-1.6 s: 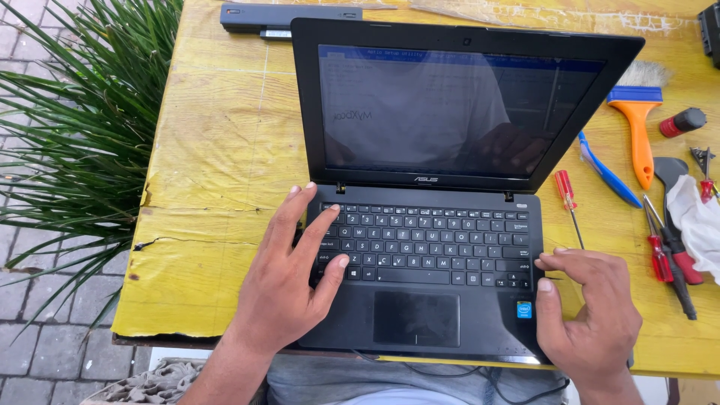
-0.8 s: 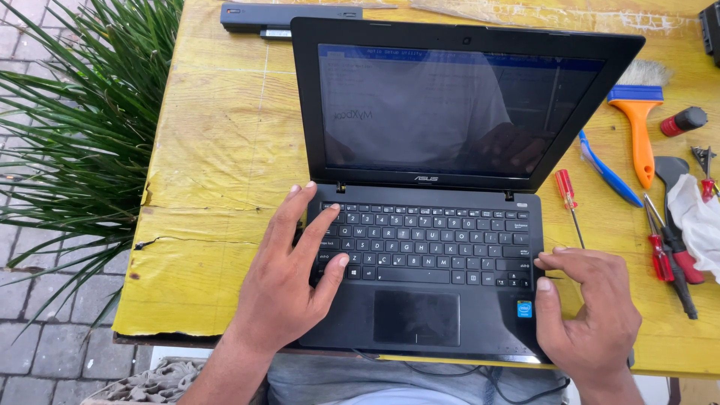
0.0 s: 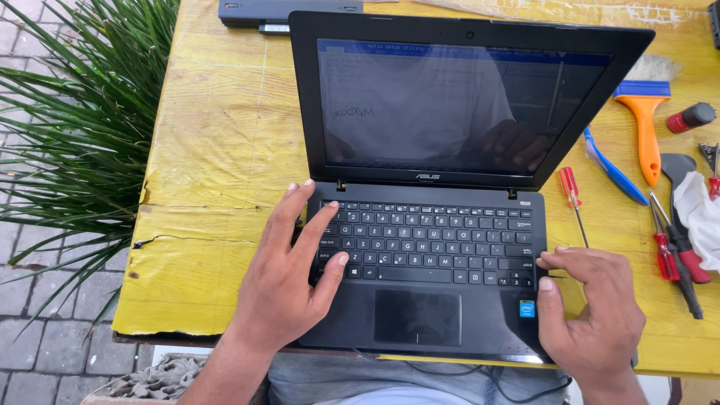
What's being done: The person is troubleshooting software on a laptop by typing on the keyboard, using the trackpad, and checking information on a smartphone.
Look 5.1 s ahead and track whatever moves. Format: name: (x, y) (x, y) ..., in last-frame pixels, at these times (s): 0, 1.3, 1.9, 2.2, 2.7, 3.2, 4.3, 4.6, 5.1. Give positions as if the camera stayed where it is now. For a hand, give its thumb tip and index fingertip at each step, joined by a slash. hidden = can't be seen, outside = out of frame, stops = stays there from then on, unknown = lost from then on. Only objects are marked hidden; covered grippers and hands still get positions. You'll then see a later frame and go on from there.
right hand: (551, 273)/(548, 262) (556, 276)/(546, 278) (566, 282)/(548, 289) (567, 283)/(544, 290) (541, 276)/(533, 255) (554, 278)/(551, 261) (555, 276)/(555, 264) (534, 276)/(529, 258) (453, 286)/(450, 246)

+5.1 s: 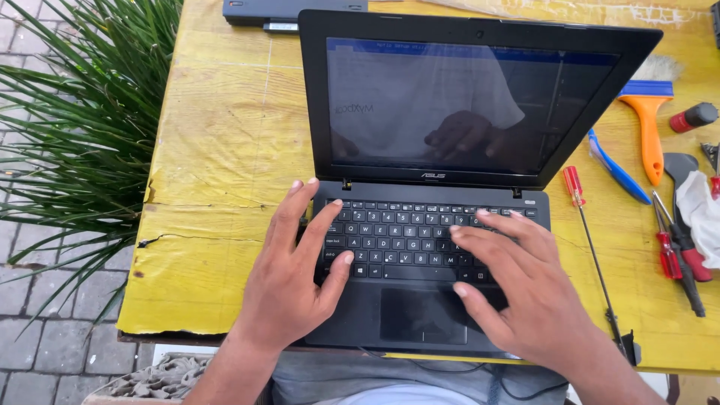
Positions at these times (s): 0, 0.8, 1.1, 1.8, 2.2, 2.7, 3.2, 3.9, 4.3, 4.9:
right hand: (459, 283)/(456, 244) (526, 299)/(532, 257) (568, 304)/(570, 266) (559, 294)/(540, 289) (555, 295)/(536, 285) (558, 293)/(539, 284) (552, 292)/(534, 285) (546, 294)/(525, 284) (544, 292)/(527, 281) (545, 288)/(526, 279)

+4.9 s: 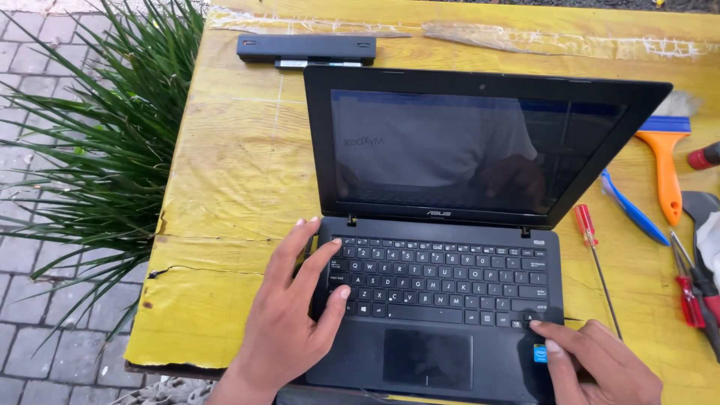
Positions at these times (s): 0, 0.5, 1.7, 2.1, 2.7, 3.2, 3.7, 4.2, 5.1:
right hand: (554, 335)/(535, 324) (554, 336)/(535, 323) (553, 334)/(534, 326) (552, 334)/(530, 326) (552, 336)/(534, 325) (553, 337)/(536, 328) (552, 332)/(552, 291) (553, 330)/(556, 294) (546, 330)/(542, 296)

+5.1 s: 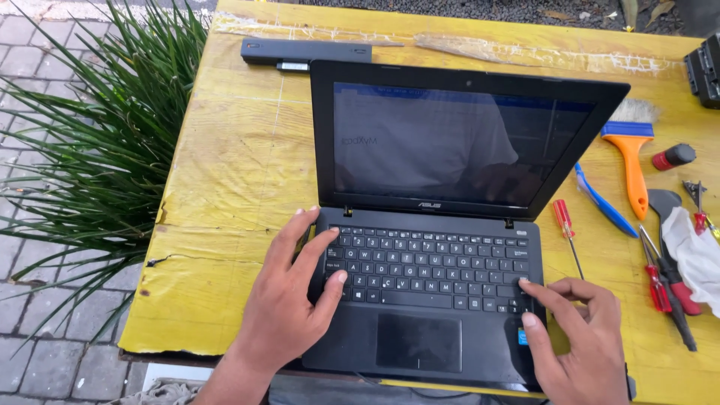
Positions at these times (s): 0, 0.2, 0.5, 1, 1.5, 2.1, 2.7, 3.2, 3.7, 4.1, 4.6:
right hand: (530, 316)/(526, 284) (533, 318)/(536, 283) (539, 317)/(540, 286) (548, 325)/(533, 314) (546, 322)/(532, 312) (587, 326)/(663, 280) (554, 312)/(572, 277) (492, 302)/(486, 258) (479, 291)/(471, 255) (463, 293)/(459, 260) (533, 309)/(529, 284)

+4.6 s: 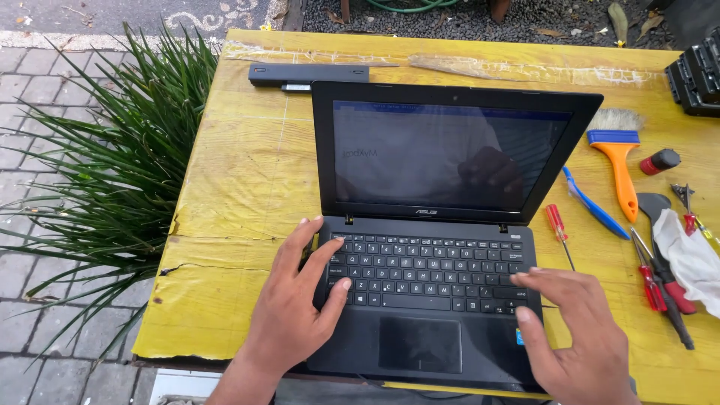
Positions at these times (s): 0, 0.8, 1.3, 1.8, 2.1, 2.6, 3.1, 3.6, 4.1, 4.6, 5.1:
right hand: (525, 305)/(521, 281) (549, 289)/(540, 279) (555, 288)/(552, 274) (683, 379)/(669, 323) (555, 309)/(655, 307) (550, 299)/(613, 257) (560, 298)/(555, 290) (553, 308)/(539, 317) (550, 314)/(548, 307) (582, 304)/(597, 291) (593, 309)/(595, 309)

